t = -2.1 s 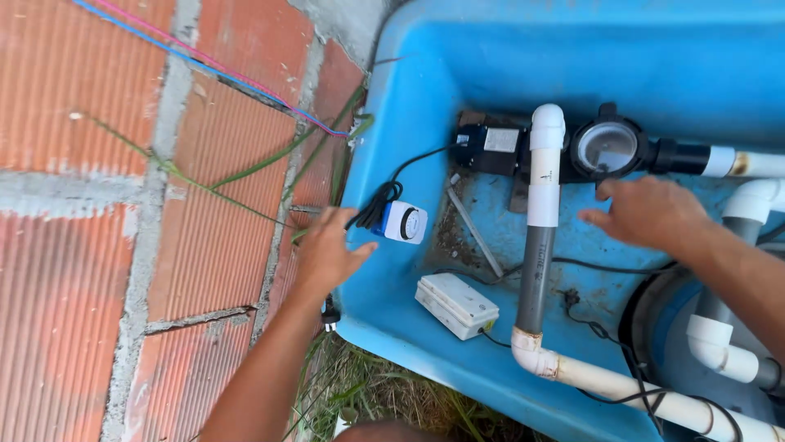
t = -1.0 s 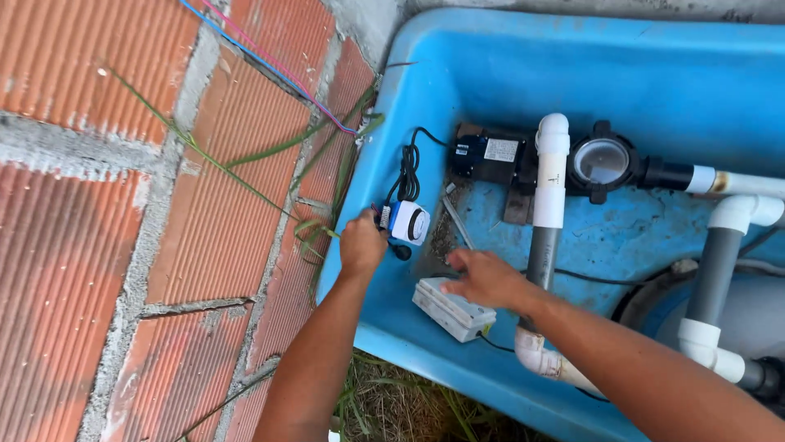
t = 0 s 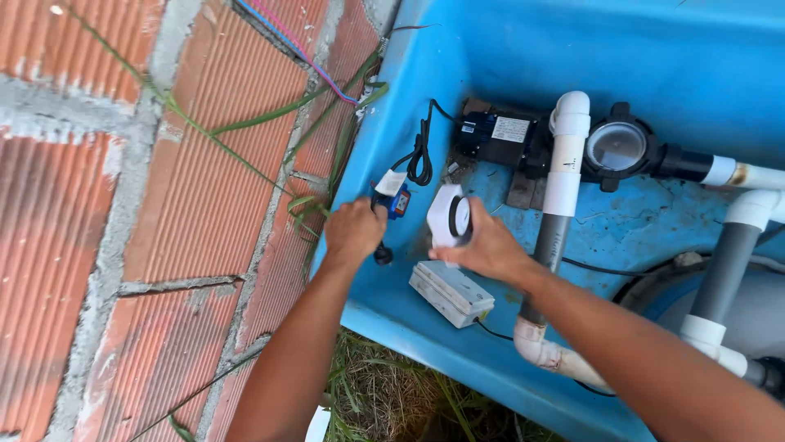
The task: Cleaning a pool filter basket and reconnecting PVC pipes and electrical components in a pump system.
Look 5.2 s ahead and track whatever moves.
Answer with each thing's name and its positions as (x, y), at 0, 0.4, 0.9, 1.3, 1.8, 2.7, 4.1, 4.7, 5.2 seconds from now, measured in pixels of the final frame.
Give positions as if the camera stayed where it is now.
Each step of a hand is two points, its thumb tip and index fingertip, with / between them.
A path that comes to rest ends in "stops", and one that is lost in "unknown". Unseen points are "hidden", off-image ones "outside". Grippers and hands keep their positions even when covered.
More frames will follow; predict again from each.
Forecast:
white plug-in timer with black dial: (450, 219) (366, 405) (404, 369) (420, 381) stops
black pump power plug and cord: (383, 254) (341, 233) (393, 249) (414, 257) (416, 222) (454, 221) (433, 214) (417, 216) (417, 215)
left hand: (380, 209)/(371, 217) (356, 203)/(343, 168) (413, 268)/(423, 216) (427, 282)/(444, 217) (446, 232)/(426, 205) (473, 219)/(469, 229) (395, 268)/(378, 247) (395, 287)/(377, 275) (394, 285)/(376, 275)
right hand: (426, 256)/(458, 211) outside/(379, 402) (410, 410)/(413, 392) (459, 275)/(451, 206) (443, 253)/(439, 242) (477, 256)/(485, 196) (436, 221)/(442, 228) (430, 216)/(428, 234) (430, 212)/(425, 232)

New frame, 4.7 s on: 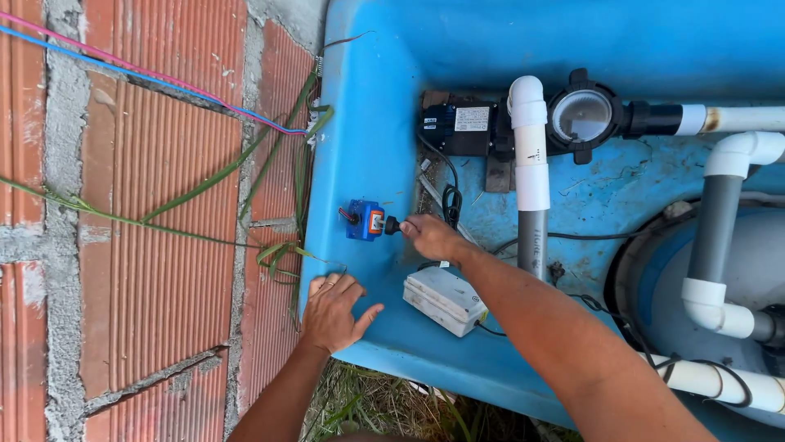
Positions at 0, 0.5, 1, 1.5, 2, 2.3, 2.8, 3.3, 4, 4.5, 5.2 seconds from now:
right hand: (404, 223)/(407, 241) (403, 219)/(403, 240) (399, 217)/(403, 238) (396, 215)/(399, 236) (387, 218)/(397, 236) (383, 217)/(396, 235) (381, 218)/(393, 237) (381, 218)/(391, 234) stops

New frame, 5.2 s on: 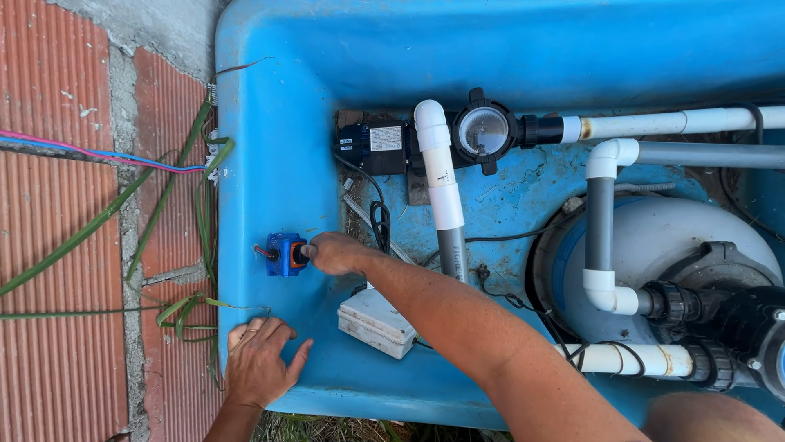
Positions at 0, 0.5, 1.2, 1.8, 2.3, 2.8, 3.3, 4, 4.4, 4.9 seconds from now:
black pump power plug and cord: (300, 253) (302, 254) (306, 259) (306, 259) (306, 259) (309, 257) (311, 255) (328, 271) (325, 298) (251, 413)
left hand: (311, 342)/(293, 341) (306, 341)/(293, 341) (324, 351)/(302, 346) (432, 214)/(423, 207) (470, 156)/(459, 176) (400, 148)/(388, 145) (311, 298)/(291, 237) (299, 273)/(288, 242) (329, 322)/(306, 271) (249, 405)/(248, 408)
right hand: (300, 248)/(314, 262) (303, 248)/(323, 248) (719, 283)/(720, 259) (477, 325)/(494, 291) (425, 266)/(434, 270) (433, 220)/(475, 193) (319, 262)/(325, 266) (342, 276)/(352, 272) (338, 309)/(335, 293) (461, 341)/(483, 343)

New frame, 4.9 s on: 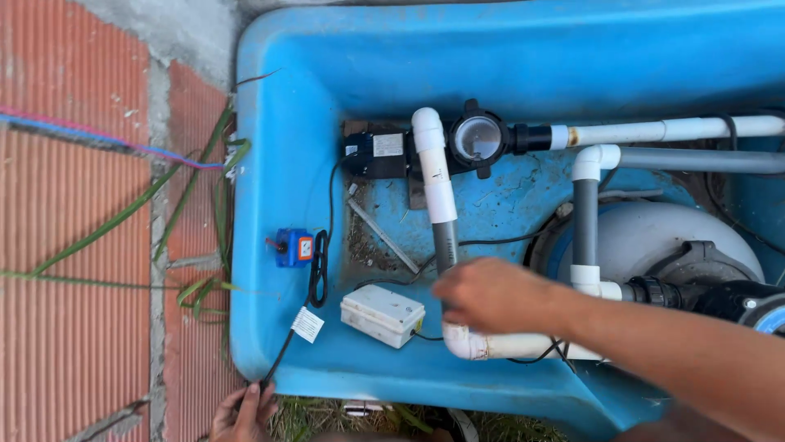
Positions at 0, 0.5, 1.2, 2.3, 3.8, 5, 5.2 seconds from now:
black pump power plug and cord: (254, 395) (257, 385) (325, 241) hidden (336, 292) stops
left hand: (253, 385)/(251, 388) (263, 384)/(263, 370) (430, 248)/(409, 224) (450, 179)/(446, 188) (474, 272)/(466, 274) (411, 200)/(401, 188) (399, 197)/(387, 172)
right hand: (444, 315)/(463, 316) (505, 300)/(506, 281) (494, 264)/(486, 255) (424, 257)/(425, 252) (415, 189)/(408, 183) (479, 114)/(479, 100) (472, 133)/(472, 111)

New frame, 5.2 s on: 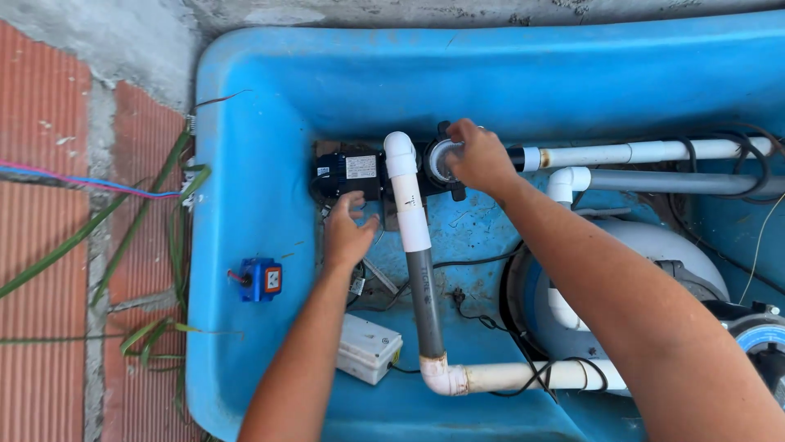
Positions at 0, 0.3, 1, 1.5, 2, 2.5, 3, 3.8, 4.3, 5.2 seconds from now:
left hand: (376, 220)/(363, 194) (404, 192)/(376, 158) (418, 165)/(412, 144) (420, 147)/(408, 138) (427, 152)/(418, 142) (393, 217)/(382, 173) (344, 383)/(344, 356) (319, 394)/(305, 394) (296, 394)/(291, 396) (304, 396)/(297, 390)
right hand: (450, 154)/(450, 132) (442, 182)/(447, 125) (433, 192)/(436, 124) (429, 195)/(439, 123) (448, 199)/(453, 134) (485, 227)/(483, 185) (539, 269)/(537, 241) (491, 362)/(501, 345) (475, 331)/(489, 330) (487, 400)/(497, 390)

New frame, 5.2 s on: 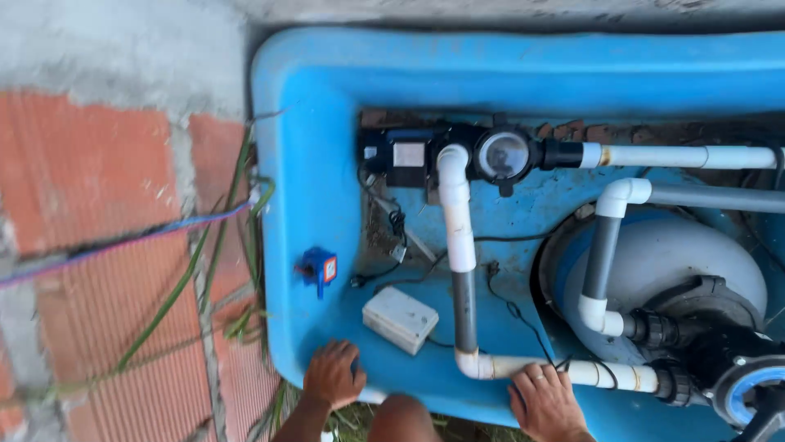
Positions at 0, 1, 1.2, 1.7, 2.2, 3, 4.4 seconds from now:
left hand: (358, 370)/(352, 365) (363, 362)/(357, 353) (364, 361)/(359, 351) (409, 290)/(403, 289) (453, 154)/(454, 117) (450, 149)/(446, 118) (364, 170)/(393, 136)

